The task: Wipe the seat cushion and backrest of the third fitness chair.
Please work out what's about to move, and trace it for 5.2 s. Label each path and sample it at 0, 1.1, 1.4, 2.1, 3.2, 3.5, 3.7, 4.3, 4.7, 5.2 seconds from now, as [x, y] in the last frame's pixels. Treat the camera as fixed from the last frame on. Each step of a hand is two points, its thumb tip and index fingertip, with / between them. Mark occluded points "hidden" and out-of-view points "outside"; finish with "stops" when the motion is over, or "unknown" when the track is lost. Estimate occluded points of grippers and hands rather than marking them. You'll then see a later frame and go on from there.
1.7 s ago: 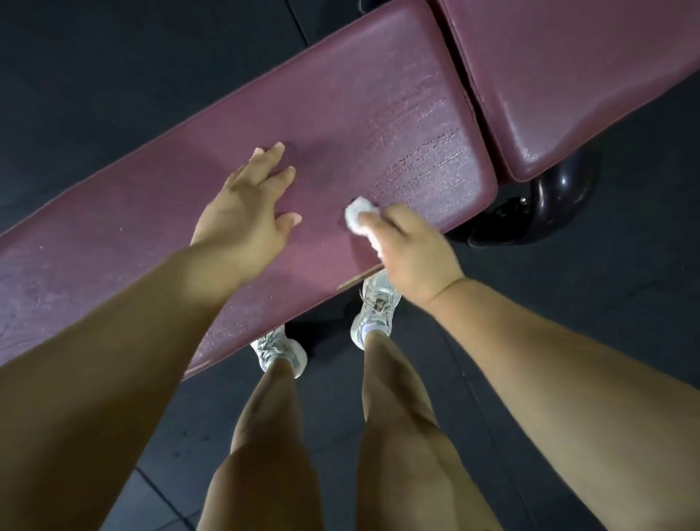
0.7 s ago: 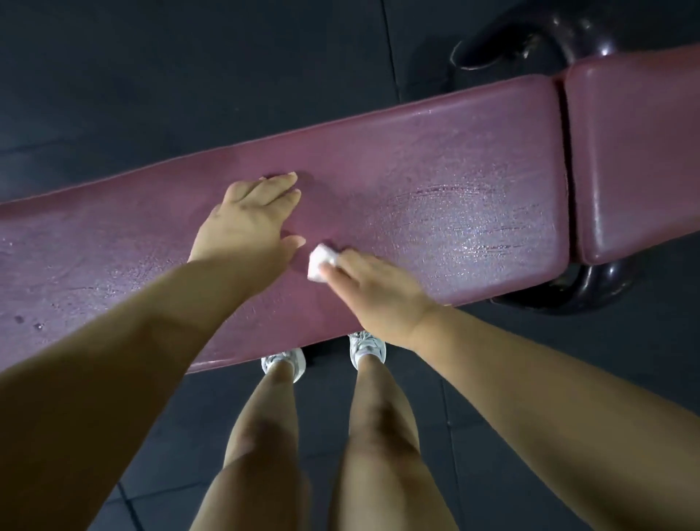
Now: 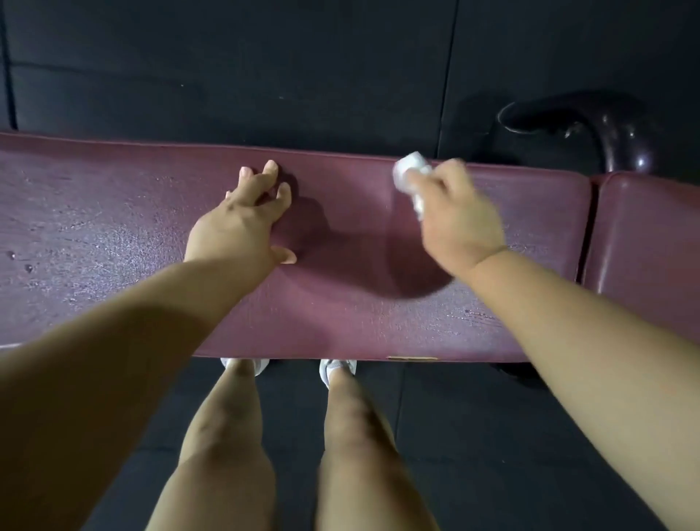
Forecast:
crumpled white wet wipe: [411, 175] [319, 174] [188, 244] [334, 291] [231, 279] [114, 290] [189, 233] [232, 170] [78, 175] outside
left hand: [296, 252]/[289, 179] [176, 246]/[183, 178] [178, 244]/[183, 179] [178, 300]/[194, 230] [89, 320]/[88, 259] [38, 293]/[52, 232] [28, 263]/[27, 179] [31, 262]/[41, 178] outside outside
right hand: [418, 192]/[411, 185] [332, 215]/[318, 174] [195, 283]/[196, 253] [335, 327]/[335, 288] [242, 311]/[241, 277] [121, 335]/[115, 299] [203, 265]/[195, 235] [237, 212]/[229, 177] [112, 209]/[69, 180] outside

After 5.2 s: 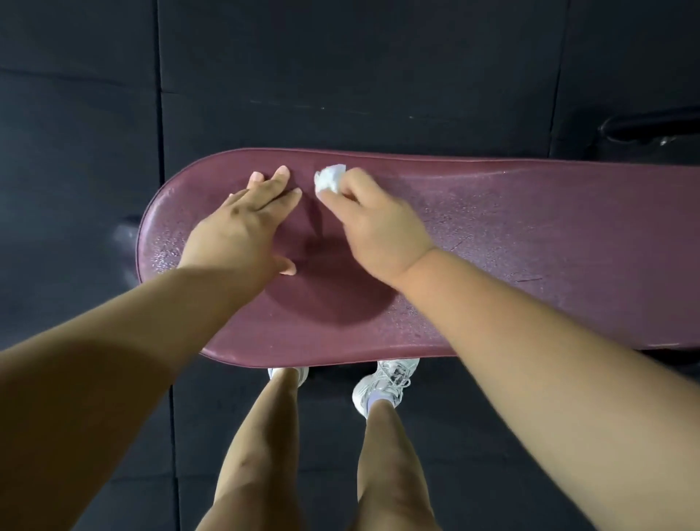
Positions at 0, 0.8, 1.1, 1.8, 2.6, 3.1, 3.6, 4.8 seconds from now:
crumpled white wet wipe: [329, 180] [437, 211] [271, 293] [418, 309] [258, 324] [271, 288] [309, 207] [128, 221]
left hand: [297, 264]/[300, 181] [273, 305]/[268, 234] [269, 309]/[270, 235] [273, 311]/[273, 234] [180, 297]/[206, 243] [175, 294]/[209, 242] [160, 277]/[159, 196] [79, 323]/[97, 278]
right hand: [345, 196]/[325, 184] [449, 232]/[448, 204] [272, 309]/[280, 299] [438, 332]/[431, 301] [259, 363]/[260, 322] [274, 319]/[277, 280] [320, 233]/[322, 194] [146, 242]/[136, 238]

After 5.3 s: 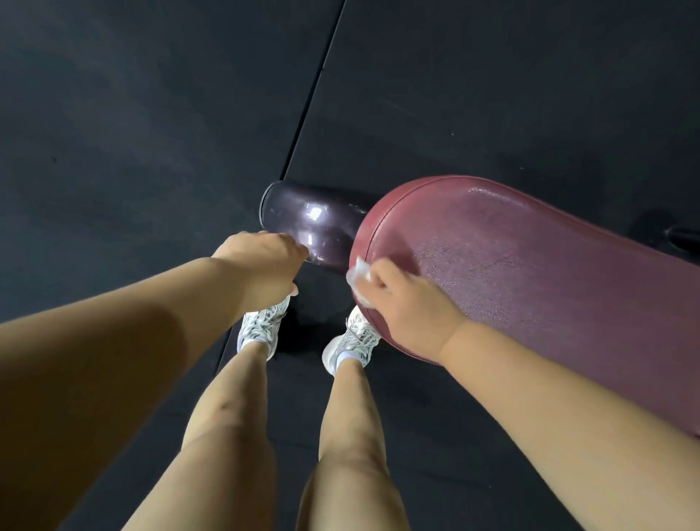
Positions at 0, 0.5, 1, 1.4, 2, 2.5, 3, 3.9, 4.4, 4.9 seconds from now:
crumpled white wet wipe: [359, 279] [343, 223] [358, 213] [440, 172] [479, 178] [567, 218] [640, 246] [644, 246] outside outside
left hand: [299, 279]/[301, 256] [286, 270]/[289, 242] [292, 256]/[292, 235] [415, 214]/[393, 180] [459, 226]/[431, 172] [526, 228]/[524, 180] [561, 215]/[529, 179] [648, 281]/[623, 238] outside/[692, 252] outside
right hand: [363, 299]/[358, 289] [352, 213]/[347, 212] [369, 199]/[370, 196] [456, 166]/[443, 177] [491, 178]/[490, 191] [580, 211]/[574, 218] [654, 244]/[653, 249] [665, 245]/[643, 246] outside outside

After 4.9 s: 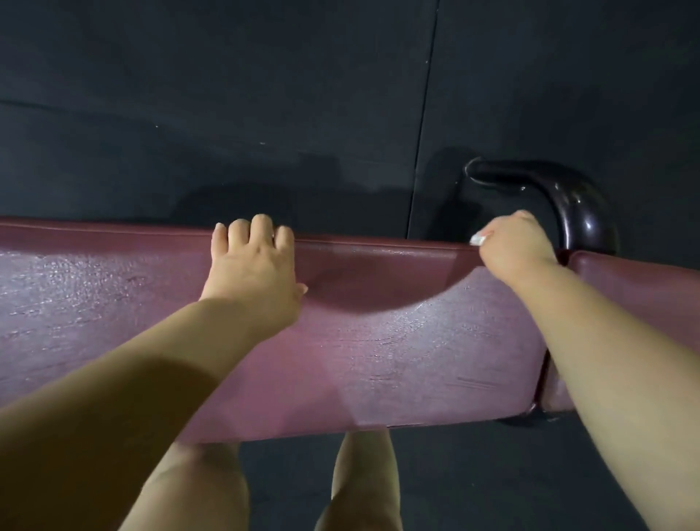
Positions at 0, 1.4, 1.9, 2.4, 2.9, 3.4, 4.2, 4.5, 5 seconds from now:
crumpled white wet wipe: [478, 240] [556, 239] [616, 248] [669, 271] outside [695, 379] [647, 399] [631, 402] [603, 406]
left hand: [315, 280]/[283, 233] [550, 289]/[524, 246] [599, 281]/[565, 246] [648, 284]/[630, 249] [664, 295]/[658, 258] [676, 338]/[695, 290] [647, 365]/[679, 326] [607, 370]/[632, 330] [568, 372]/[614, 341]
right hand: [495, 238]/[485, 235] [571, 244]/[553, 238] [633, 247]/[629, 239] [693, 259]/[680, 255] outside outside/[690, 381] [667, 385]/[648, 385] [633, 400]/[637, 403] [619, 400]/[604, 391]

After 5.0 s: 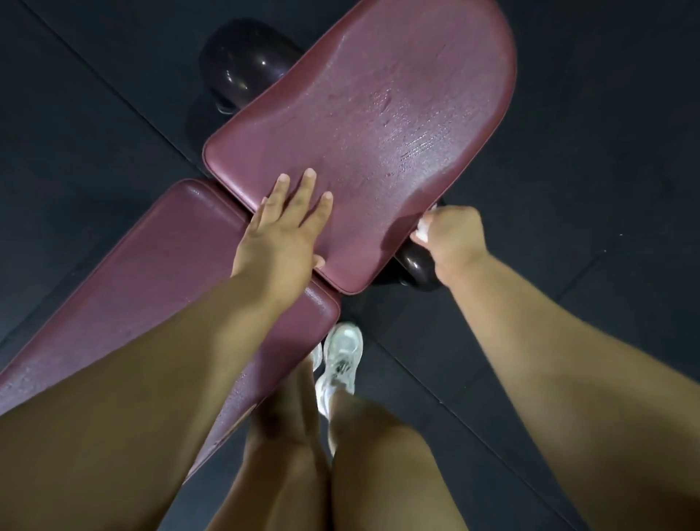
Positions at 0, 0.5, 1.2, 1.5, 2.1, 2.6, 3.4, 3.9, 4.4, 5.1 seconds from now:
crumpled white wet wipe: [423, 228] [378, 297] [343, 319] [244, 430] [204, 472] [190, 479] outside outside outside outside
left hand: [323, 251]/[327, 182] [307, 279]/[304, 231] [241, 370]/[247, 319] [169, 449]/[178, 397] [161, 456]/[171, 406] outside/[72, 498] outside/[74, 498] outside outside outside
right hand: [426, 210]/[418, 209] [369, 288]/[374, 305] [349, 310]/[336, 324] [256, 417]/[237, 446] [215, 465]/[196, 485] [191, 476]/[183, 483] outside outside outside outside

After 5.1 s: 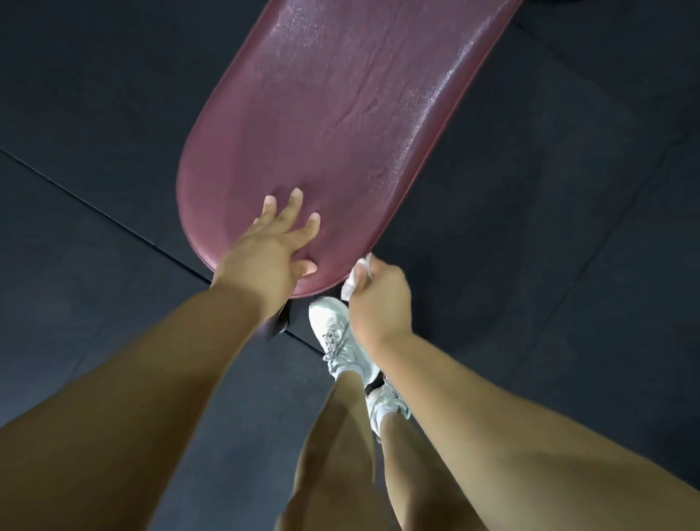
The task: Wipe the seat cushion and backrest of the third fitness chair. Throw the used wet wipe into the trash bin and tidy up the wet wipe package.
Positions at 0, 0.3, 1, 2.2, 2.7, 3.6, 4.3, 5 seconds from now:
crumpled white wet wipe: [355, 277] [382, 242] [306, 304] hidden hidden hidden hidden hidden
left hand: [309, 256]/[318, 204] [309, 258]/[319, 206] [208, 279]/[229, 242] [160, 366]/[169, 343] [95, 408]/[118, 369] unknown
right hand: [359, 263]/[355, 275] [386, 235]/[378, 246] [317, 295]/[299, 301] [226, 300]/[221, 289] [276, 320]/[280, 308] unknown

